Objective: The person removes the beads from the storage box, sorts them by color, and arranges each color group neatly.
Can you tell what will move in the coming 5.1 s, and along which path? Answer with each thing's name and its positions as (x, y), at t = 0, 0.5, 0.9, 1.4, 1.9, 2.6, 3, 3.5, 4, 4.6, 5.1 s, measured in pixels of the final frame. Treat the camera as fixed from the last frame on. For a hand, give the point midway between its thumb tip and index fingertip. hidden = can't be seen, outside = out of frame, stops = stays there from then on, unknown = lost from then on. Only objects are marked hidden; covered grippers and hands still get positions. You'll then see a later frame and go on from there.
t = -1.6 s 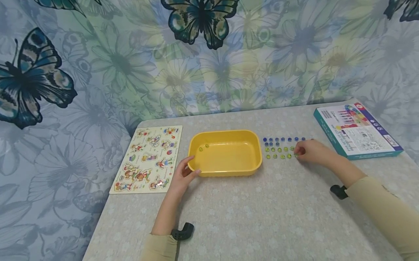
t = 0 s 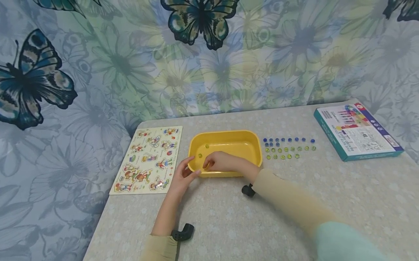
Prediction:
green glass bead: (200, 155) (199, 154) (199, 154) (200, 152) (204, 154) (287, 146) (306, 154) stops
right hand: (200, 169) (191, 171) (192, 157) (195, 155) (199, 155) (279, 149) (300, 156) (298, 155) (275, 142) (229, 159) (208, 154)

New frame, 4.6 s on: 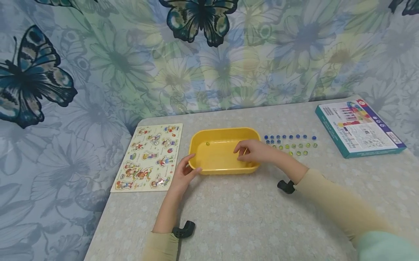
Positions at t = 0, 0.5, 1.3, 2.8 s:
green glass bead: (208, 144) (208, 144) (206, 144) (298, 143)
right hand: (231, 156) (209, 152) (201, 146) (292, 145)

